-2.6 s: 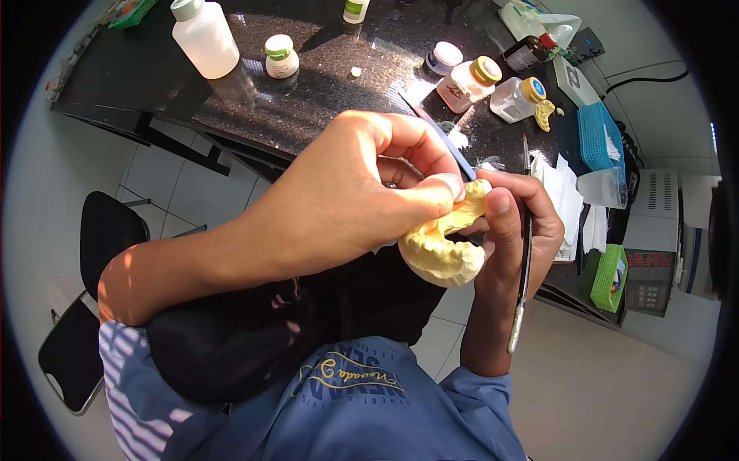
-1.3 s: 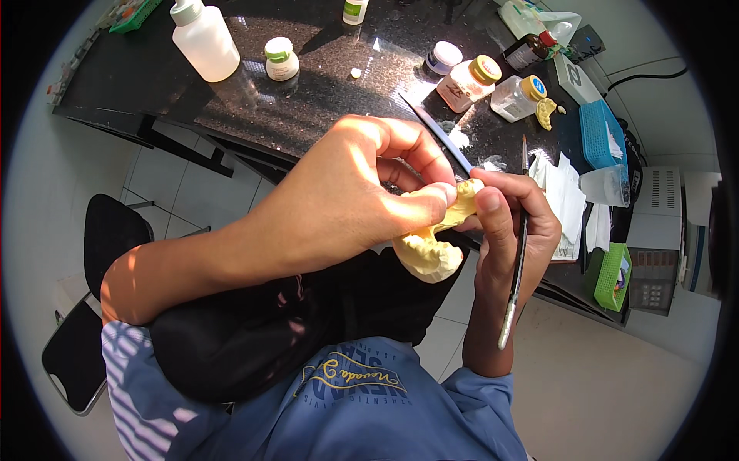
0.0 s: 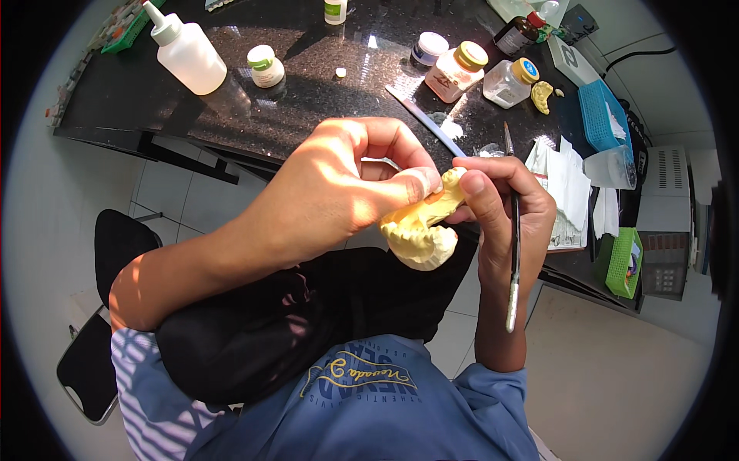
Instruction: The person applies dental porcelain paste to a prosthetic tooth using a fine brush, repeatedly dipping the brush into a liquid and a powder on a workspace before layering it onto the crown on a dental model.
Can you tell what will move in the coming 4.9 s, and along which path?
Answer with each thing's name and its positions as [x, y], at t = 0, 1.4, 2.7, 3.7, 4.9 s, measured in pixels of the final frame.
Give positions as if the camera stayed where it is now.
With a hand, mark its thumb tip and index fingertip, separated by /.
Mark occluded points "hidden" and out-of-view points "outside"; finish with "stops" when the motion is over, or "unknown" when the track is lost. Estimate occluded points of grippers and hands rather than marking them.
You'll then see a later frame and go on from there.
yellow dental arch model: [418, 226] [459, 178] [434, 122] stops
fine black-handled brush: [515, 230] [552, 216] [521, 197] [683, 220] [474, 216]
small white tooth crown: [440, 188] [399, 125] [352, 117] [327, 132] [346, 140]
left hand: [427, 183]/[424, 180] [388, 119]/[391, 121] [338, 121]/[355, 108] [324, 133]/[319, 118] [335, 146]/[340, 126]
right hand: [464, 174]/[461, 163] [511, 162]/[511, 147] [555, 217]/[514, 155] [658, 193]/[658, 191] [433, 209]/[447, 193]

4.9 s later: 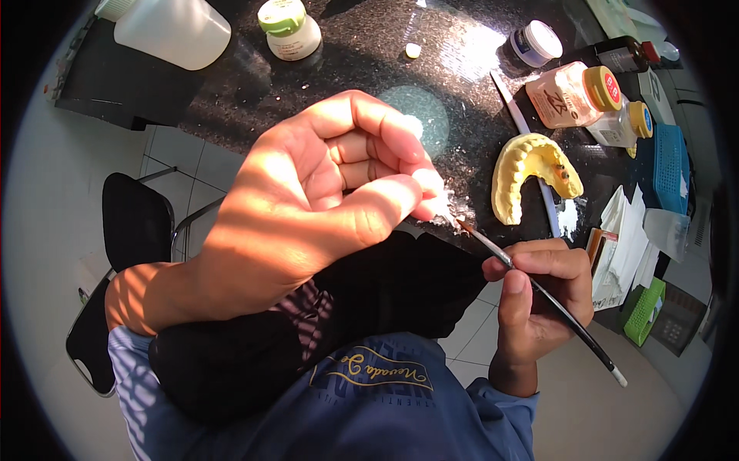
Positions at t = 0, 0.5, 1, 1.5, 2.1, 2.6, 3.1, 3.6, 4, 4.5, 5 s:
fine black-handled brush: [545, 295] [546, 289] [544, 288] [498, 293] [494, 295] [496, 294] [495, 297] [501, 294] [496, 293] stops
small white tooth crown: [420, 179] [420, 175] [422, 178] [424, 170] [426, 173] [427, 176] [431, 180] [430, 177] [430, 176] [435, 179] [438, 180]
right hand: [502, 269]/[523, 256] [500, 265]/[520, 253] [502, 265]/[521, 253] [460, 294]/[504, 276] [452, 289]/[494, 276] [455, 287]/[497, 272] [454, 290]/[496, 278] [460, 289]/[504, 278] [454, 289]/[496, 277] [452, 293]/[498, 279] [457, 294]/[499, 282]

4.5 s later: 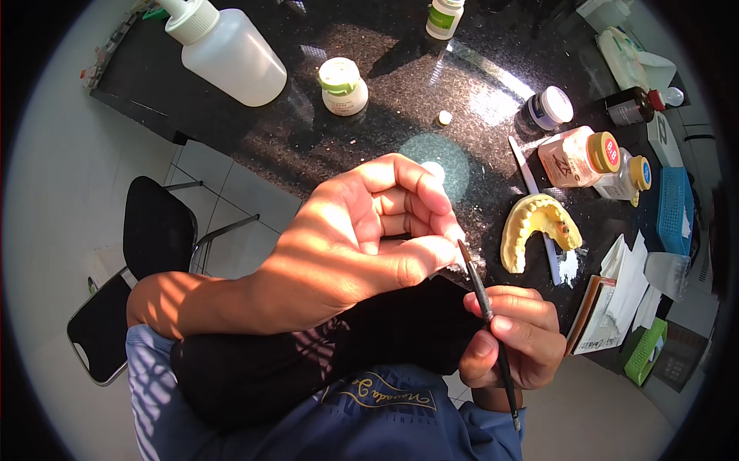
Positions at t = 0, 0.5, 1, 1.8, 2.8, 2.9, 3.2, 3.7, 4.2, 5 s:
fine black-handled brush: [497, 333] [496, 333] [499, 333] [620, 375] [560, 381] [557, 374] [551, 365] [574, 381] [619, 362] [545, 330]
small white tooth crown: [454, 236] [456, 238] [458, 239] [440, 242] [516, 305] [514, 302] [510, 296] [504, 286] [501, 291] [434, 253]
folded white tissue: [629, 288] [629, 288] [629, 288] [629, 288] [525, 280] [517, 274] [511, 262] [561, 261] [629, 282] [629, 282]
right hand: [460, 330]/[499, 320] [464, 331]/[500, 322] [467, 332]/[503, 323] [634, 336]/[653, 317] [527, 333]/[537, 310] [515, 328]/[527, 307] [510, 316]/[520, 294] [585, 328]/[595, 290] [644, 326]/[650, 317] [519, 320]/[540, 286]

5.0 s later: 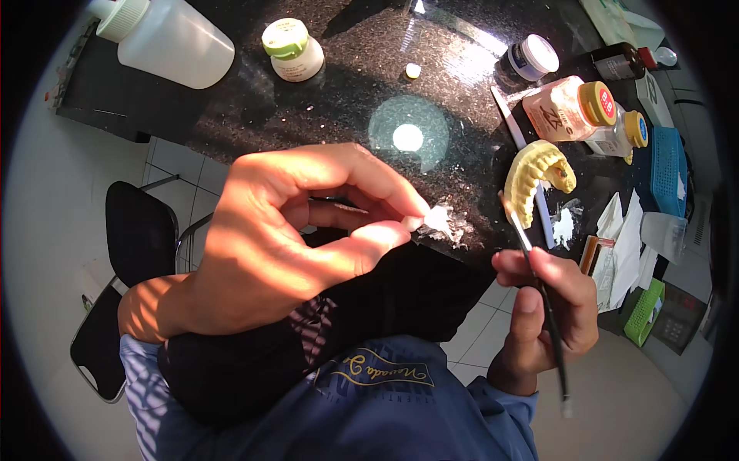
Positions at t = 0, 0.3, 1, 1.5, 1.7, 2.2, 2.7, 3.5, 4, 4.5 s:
fine black-handled brush: [545, 300] [551, 293] [545, 293] [542, 293] [539, 303] [506, 305] stops
left hand: [381, 227]/[400, 207] [388, 236]/[407, 225] [384, 231]/[400, 218] [391, 230]/[408, 217] [389, 233]/[405, 220] [394, 234]/[412, 217] [398, 234]/[417, 218] stops
right hand: [515, 290]/[536, 251] [508, 272]/[522, 260] unknown

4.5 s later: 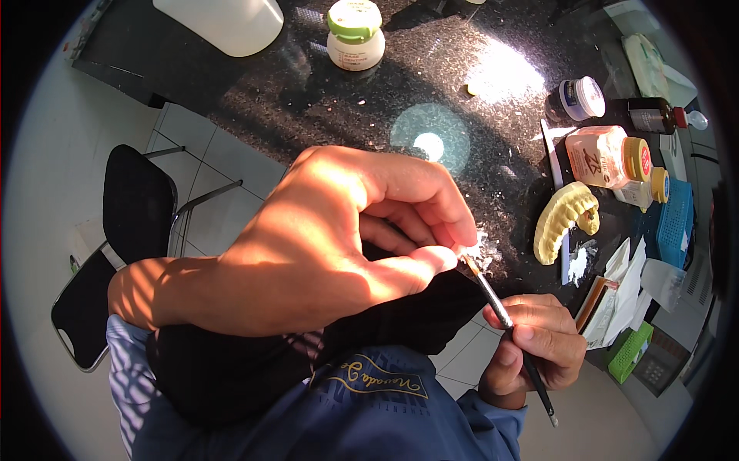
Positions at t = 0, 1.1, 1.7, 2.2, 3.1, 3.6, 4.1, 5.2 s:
fine black-handled brush: [515, 335] [516, 335] [523, 341] [545, 325] [545, 323] [514, 337] [518, 338] [512, 336]
left hand: [435, 259]/[456, 242] [431, 255]/[453, 242] [430, 256]/[453, 243] [421, 253]/[444, 243] [425, 252]/[446, 242] [432, 253]/[454, 240] stops
right hand: [483, 340]/[522, 330] [482, 338]/[518, 327] [492, 348]/[530, 335] [514, 306]/[537, 297] [512, 302]/[535, 294] [484, 343]/[519, 331] [480, 341]/[518, 329] [478, 340]/[513, 330]

